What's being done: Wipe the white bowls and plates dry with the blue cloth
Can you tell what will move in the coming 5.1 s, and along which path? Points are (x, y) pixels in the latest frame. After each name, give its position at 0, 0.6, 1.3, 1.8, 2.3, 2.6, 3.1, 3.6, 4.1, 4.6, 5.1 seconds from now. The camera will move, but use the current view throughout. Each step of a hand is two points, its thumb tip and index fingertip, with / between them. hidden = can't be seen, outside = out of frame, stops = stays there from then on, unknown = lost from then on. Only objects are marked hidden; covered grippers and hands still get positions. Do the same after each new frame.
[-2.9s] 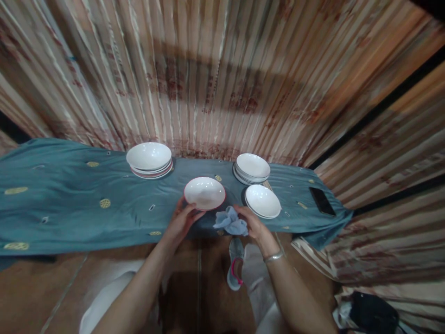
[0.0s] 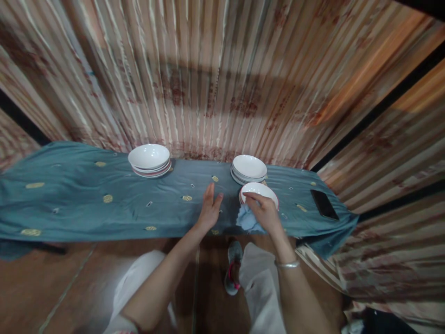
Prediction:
blue cloth: (247, 219) (184, 198) (168, 171) (170, 169) (198, 213) (204, 215) (185, 193) (184, 195) (174, 191) (178, 182) (191, 182)
white bowl: (149, 157) (149, 157) (149, 159) (147, 150) (184, 189) stops
left hand: (222, 193)/(216, 184) (158, 176)/(147, 172) (140, 170)/(137, 166) (138, 169)/(133, 159) (171, 202)/(169, 197) (174, 204)/(171, 199) (177, 202)/(175, 197) (176, 200)/(171, 190) stops
right hand: (247, 198)/(240, 196) (182, 187)/(177, 186) (167, 162)/(166, 165) (170, 158)/(168, 156) (201, 198)/(198, 198) (203, 197)/(201, 201) (193, 184)/(192, 180) (189, 201)/(182, 200) (180, 198)/(170, 193) (184, 189)/(180, 182) (196, 187)/(195, 185)

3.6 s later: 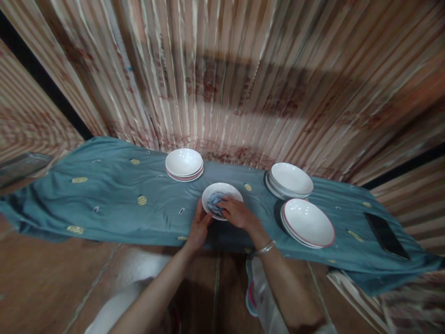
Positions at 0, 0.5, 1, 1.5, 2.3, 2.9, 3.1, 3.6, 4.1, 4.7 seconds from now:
blue cloth: (217, 202) (207, 198) (212, 188) (225, 189) (214, 204) (217, 201) (221, 202) (217, 213) (207, 206) (213, 193)
left hand: (212, 210)/(204, 196) (212, 210)/(204, 196) (213, 210)/(204, 195) (214, 210)/(204, 195) (214, 210)/(203, 196) (214, 211)/(203, 196) (213, 211)/(203, 197) (210, 207)/(204, 196) (204, 203)/(206, 196) (210, 207)/(206, 196)
right hand: (223, 211)/(214, 207) (214, 206)/(203, 199) (218, 196)/(212, 187) (230, 195)/(228, 192) (217, 209)/(219, 215) (222, 205)/(221, 205) (227, 205)/(227, 207) (220, 213)/(220, 219) (212, 209)/(202, 199) (220, 193)/(215, 187)

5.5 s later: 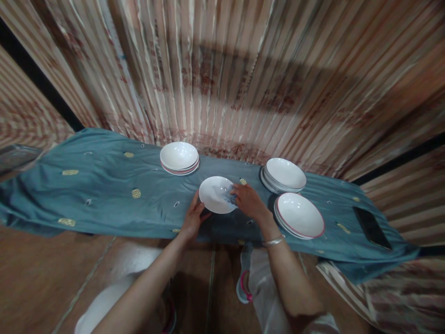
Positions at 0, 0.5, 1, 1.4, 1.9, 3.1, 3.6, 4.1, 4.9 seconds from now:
blue cloth: (229, 193) (225, 217) (207, 216) (200, 204) (204, 188) (227, 200) (212, 205) (211, 196) (219, 205)
left hand: (206, 201)/(200, 189) (205, 201)/(200, 189) (198, 196)/(202, 189) (192, 197)/(204, 194) (205, 200)/(202, 189) stops
right hand: (236, 197)/(229, 197) (226, 212)/(221, 207) (210, 210)/(203, 206) (205, 202)/(194, 197) (210, 191)/(202, 182) (230, 201)/(227, 204) (216, 205)/(209, 206) (218, 195)/(213, 194) (223, 207)/(217, 207)

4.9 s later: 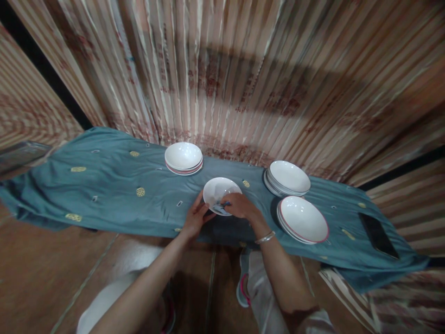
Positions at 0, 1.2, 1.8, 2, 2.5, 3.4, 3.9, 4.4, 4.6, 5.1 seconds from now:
blue cloth: (221, 206) (233, 193) (236, 211) (231, 220) (224, 218) (223, 193) (216, 197) (221, 211) (219, 205) (225, 190)
white bowl: (222, 197) (225, 201) (229, 201) (230, 199) (235, 199) (235, 201) (230, 199) (231, 198) (230, 197) (234, 197)
left hand: (210, 203)/(205, 190) (217, 208)/(212, 190) (220, 206)/(214, 190) (221, 205)/(215, 189) (222, 201)/(218, 190) (231, 210)/(222, 193) (226, 209)/(214, 190) (222, 204)/(212, 187) (223, 203)/(212, 186) (228, 204)/(221, 188)
right hand: (226, 208)/(219, 208) (238, 196)/(232, 191) (243, 216)/(236, 212) (237, 223)/(230, 217) (228, 218)/(221, 214) (225, 193)/(222, 191) (218, 201)/(213, 197) (226, 212)/(219, 214) (220, 206)/(213, 201) (229, 189)/(225, 184)

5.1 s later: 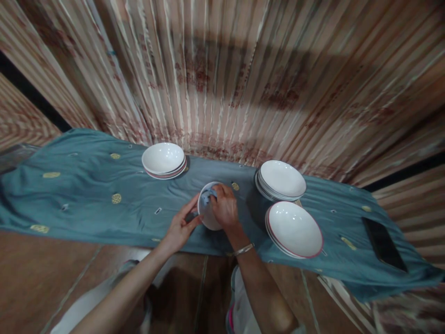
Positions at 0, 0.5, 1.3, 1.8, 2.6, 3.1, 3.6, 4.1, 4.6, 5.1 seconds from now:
blue cloth: (208, 196) (217, 205) (205, 219) (208, 193) (219, 202) (210, 211) (202, 216) (197, 218) (206, 232) (225, 210)
left hand: (205, 215)/(202, 194) (205, 218)/(201, 197) (202, 219)/(199, 198) (201, 221)/(199, 199) (202, 221)/(199, 198) (199, 222)/(199, 201) (193, 217)/(199, 201) (190, 215)/(199, 201) (199, 222)/(199, 200) (199, 222)/(198, 198)
right hand: (213, 195)/(209, 189) (221, 207)/(213, 205) (205, 219)/(198, 214) (213, 199)/(208, 186) (226, 206)/(220, 196) (217, 213)/(211, 208) (204, 218)/(197, 210) (198, 217)/(194, 210) (211, 235)/(201, 228) (233, 221)/(222, 214)

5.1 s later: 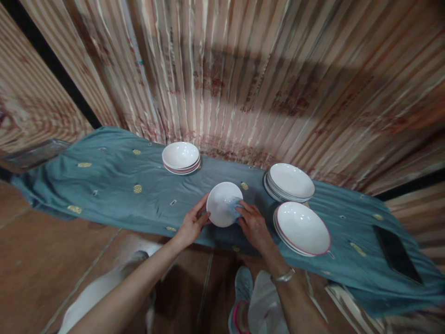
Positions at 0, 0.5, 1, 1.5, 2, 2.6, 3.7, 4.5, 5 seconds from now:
blue cloth: (234, 206) (239, 191) (225, 184) (210, 201) (215, 211) (221, 201) (223, 223) (239, 193) (220, 184)
right hand: (243, 216)/(232, 209) (241, 198)/(238, 188) (229, 192)/(224, 181) (214, 209)/(204, 200) (217, 215)/(208, 211) (224, 201)/(218, 195) (231, 229)/(218, 221) (242, 197)/(239, 188) (223, 192)/(216, 182)

